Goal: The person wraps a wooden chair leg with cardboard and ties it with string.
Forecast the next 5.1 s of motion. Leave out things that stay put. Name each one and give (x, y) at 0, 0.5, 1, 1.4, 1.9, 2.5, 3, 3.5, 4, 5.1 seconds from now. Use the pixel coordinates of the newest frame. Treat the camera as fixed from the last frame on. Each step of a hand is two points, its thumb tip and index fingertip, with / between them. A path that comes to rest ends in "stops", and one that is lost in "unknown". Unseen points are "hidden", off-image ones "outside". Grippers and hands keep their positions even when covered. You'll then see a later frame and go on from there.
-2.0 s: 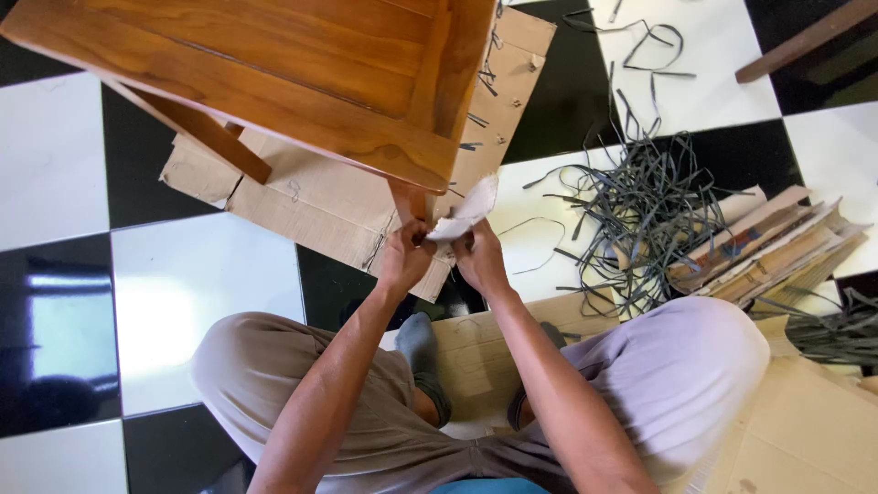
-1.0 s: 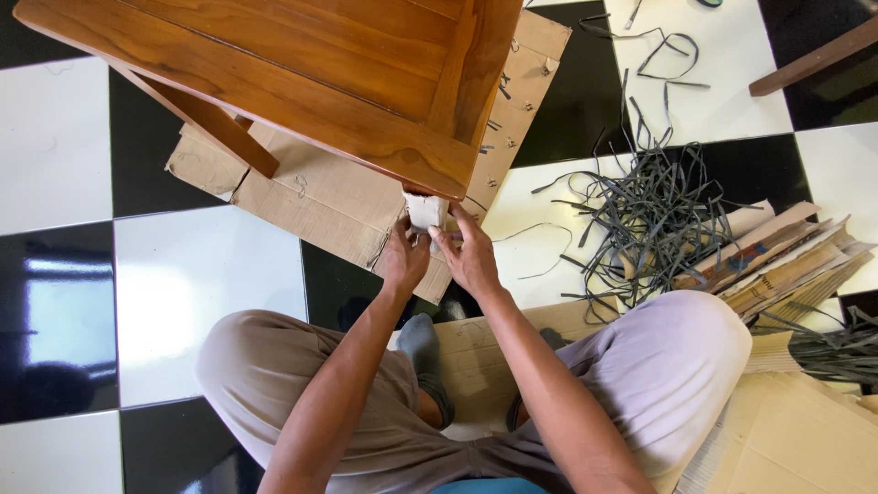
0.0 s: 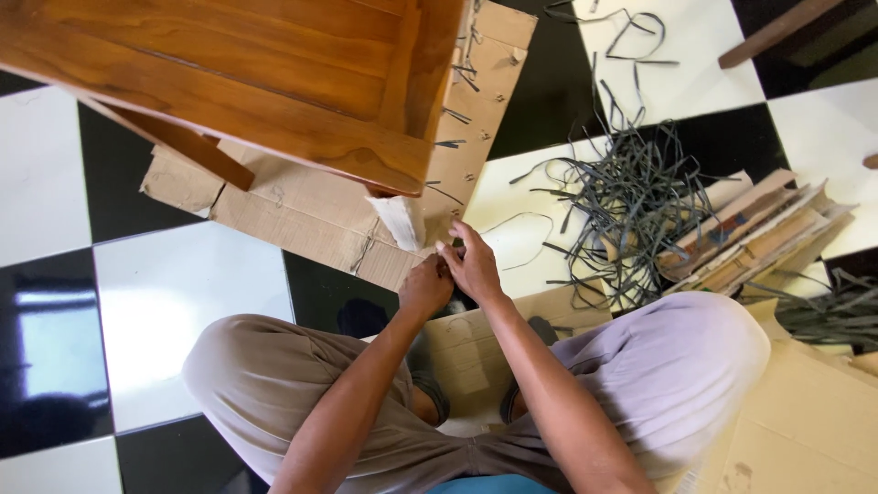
black plastic string: hidden hidden hidden (559, 292) (571, 292) (505, 234) (481, 238) (465, 144) (454, 181) (383, 190)
left hand: (451, 271)/(444, 272) (514, 291)/(510, 281) (529, 299)/(523, 289) (526, 296)/(520, 287) (522, 296)/(517, 285) (504, 244)/(506, 247) (484, 248)/(483, 249) (428, 229)/(404, 227) (428, 207)/(365, 183) (425, 216)/(367, 176)
right hand: (439, 244)/(453, 218) (517, 278)/(527, 272) (528, 297)/(542, 288) (544, 302)/(543, 299) (553, 302)/(566, 286) (504, 268)/(505, 260) (478, 232)/(483, 227) (472, 156)/(472, 153) (452, 186)/(443, 192) (393, 220)/(404, 180)

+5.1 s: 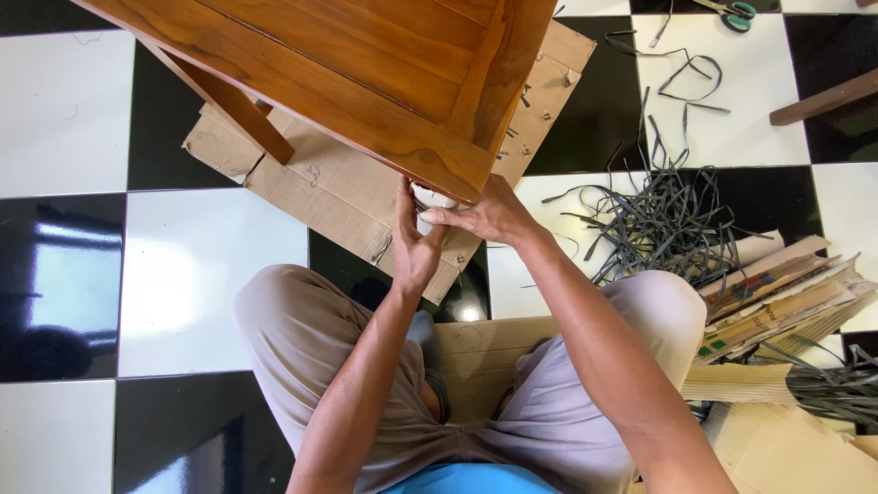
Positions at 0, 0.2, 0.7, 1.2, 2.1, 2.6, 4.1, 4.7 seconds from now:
black plastic string: (418, 185) (377, 194) (394, 193) (412, 205) (428, 203) (428, 204) (432, 220) (431, 219)
left hand: (454, 217)/(404, 169) (437, 222)/(406, 162) (396, 194)/(395, 196) (408, 217)/(408, 226) (425, 213)/(431, 218) (427, 216)/(433, 219) (439, 232)/(440, 241) (438, 233)/(439, 242)
right hand: (425, 216)/(439, 179) (431, 215)/(442, 180) (427, 212)/(442, 188) (426, 211)/(441, 186) (438, 204)/(463, 194) (447, 209)/(462, 205) (442, 220)/(437, 219) (438, 222)/(442, 229)

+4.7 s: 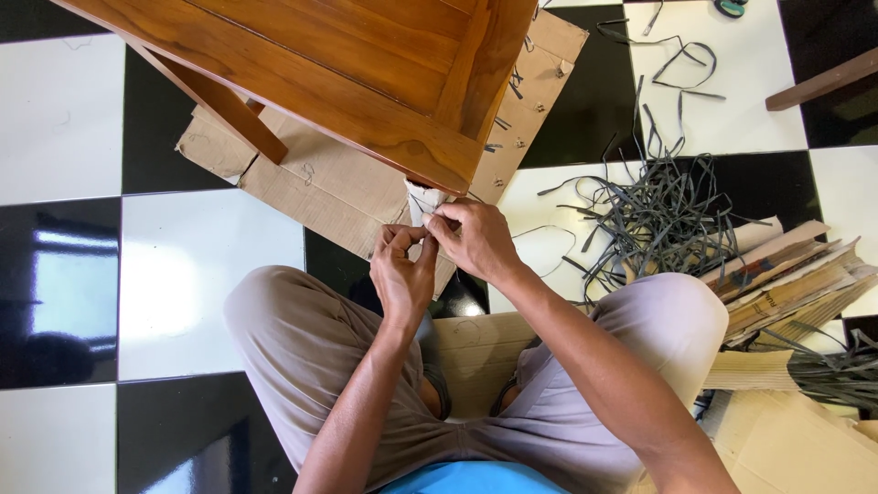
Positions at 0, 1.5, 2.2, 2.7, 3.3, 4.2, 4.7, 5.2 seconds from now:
left hand: (431, 231)/(432, 240) (420, 223)/(421, 228) (429, 216)/(430, 218) (434, 220)/(433, 220) (414, 200)/(430, 206) (432, 222)/(430, 205) (435, 230)/(426, 244) (417, 216)/(423, 236)
right hand: (431, 220)/(435, 227) (432, 218)/(426, 212) (438, 225)/(425, 209) (454, 218)/(436, 209) (443, 213)/(438, 210) (441, 215)/(435, 211) (444, 220)/(438, 216) (450, 216)/(452, 213)

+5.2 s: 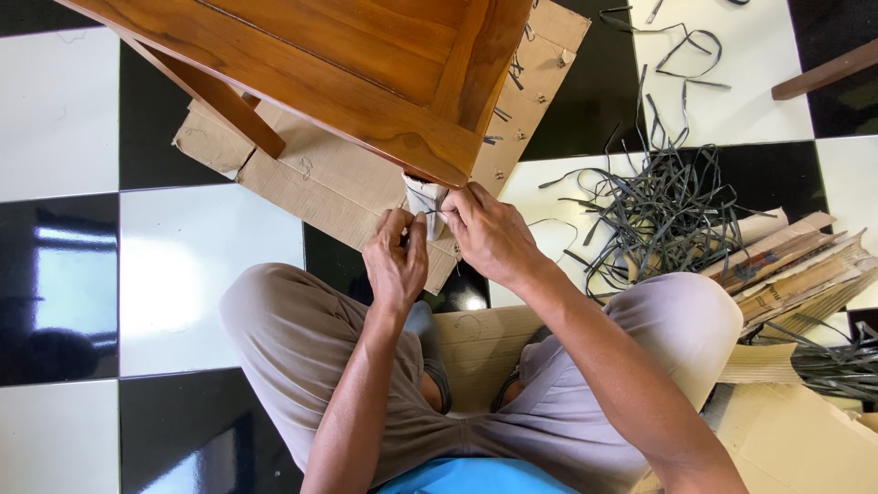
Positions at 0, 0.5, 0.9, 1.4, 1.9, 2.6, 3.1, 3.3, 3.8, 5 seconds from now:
left hand: (415, 213)/(420, 233) (403, 193)/(402, 215) (405, 202)/(405, 225) (432, 233)/(431, 250) (427, 228)/(425, 249) (430, 221)/(428, 236) (428, 203)/(432, 211) (435, 199)/(433, 214) (426, 199)/(431, 209) (428, 217)/(425, 206)
right hand: (449, 213)/(451, 210) (456, 191)/(461, 190) (458, 192)/(462, 188) (453, 192)/(461, 186) (450, 211)/(449, 208) (436, 215)/(428, 205) (439, 212)/(432, 209) (441, 215)/(438, 215) (443, 212)/(443, 207) (440, 214)/(431, 206)

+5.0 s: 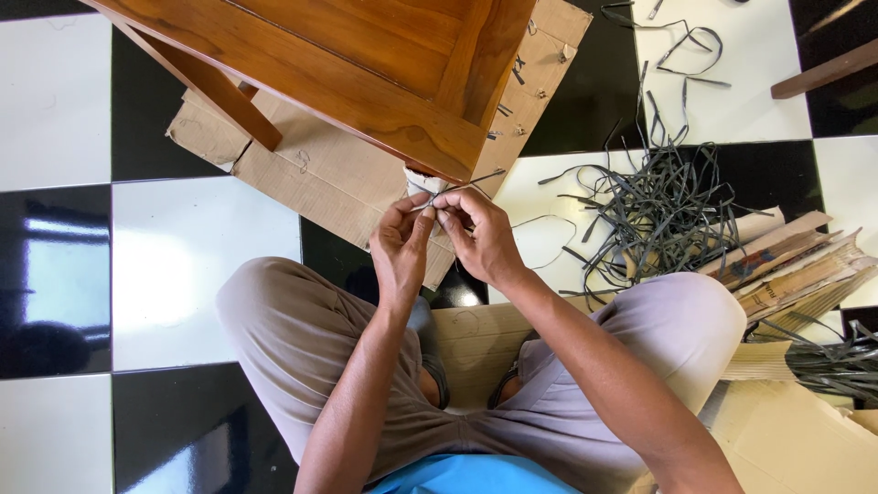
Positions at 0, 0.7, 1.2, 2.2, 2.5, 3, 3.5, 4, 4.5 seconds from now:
left hand: (429, 212)/(425, 201) (426, 202)/(425, 201) (417, 197)/(419, 198) (426, 190)/(427, 195) (427, 195)/(424, 194) (411, 206)/(413, 200) (419, 212)/(430, 205) (442, 222)/(437, 223) (454, 228)/(452, 230)
right hand: (440, 209)/(431, 201) (436, 214)/(433, 206) (439, 214)/(448, 197) (437, 219)/(435, 215) (437, 225)/(438, 221) (446, 235)/(444, 228) (445, 249)/(443, 239) (460, 255)/(458, 245) (489, 264)/(486, 257)

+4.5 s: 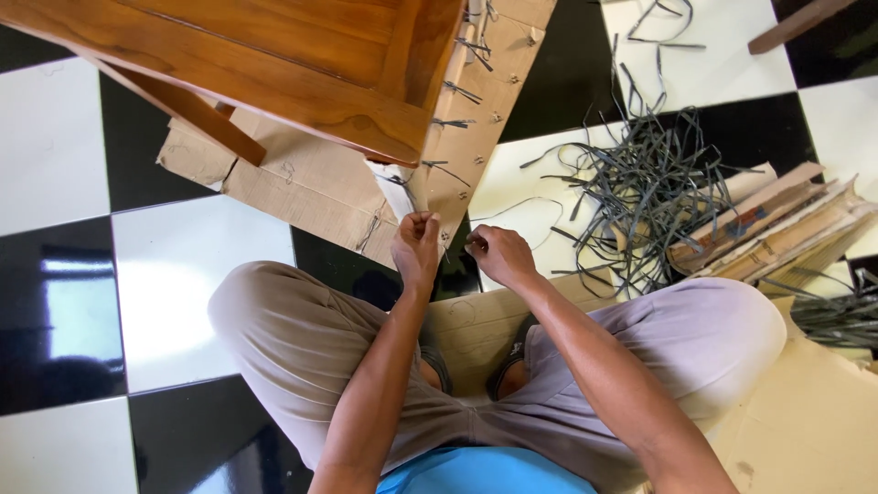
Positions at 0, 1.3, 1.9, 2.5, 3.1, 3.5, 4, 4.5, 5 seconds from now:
black plastic string: hidden (575, 255) (515, 242) (459, 233) (440, 167) (378, 162) (375, 189) (391, 215) (418, 218)
left hand: (436, 216)/(434, 219) (522, 283)/(522, 283) (492, 244)/(495, 245) (453, 229)/(460, 234) (374, 174)/(376, 174) (380, 167)/(386, 169) (351, 199)/(359, 203) (387, 218)/(390, 226) (406, 221)/(408, 220)
right hand: (474, 249)/(471, 242) (567, 280)/(570, 264) (500, 265)/(495, 258) (473, 246)/(474, 247) (445, 162)/(441, 164) (443, 171)/(443, 178) (444, 179)/(444, 185) (435, 202)/(432, 204) (423, 215)/(423, 218)

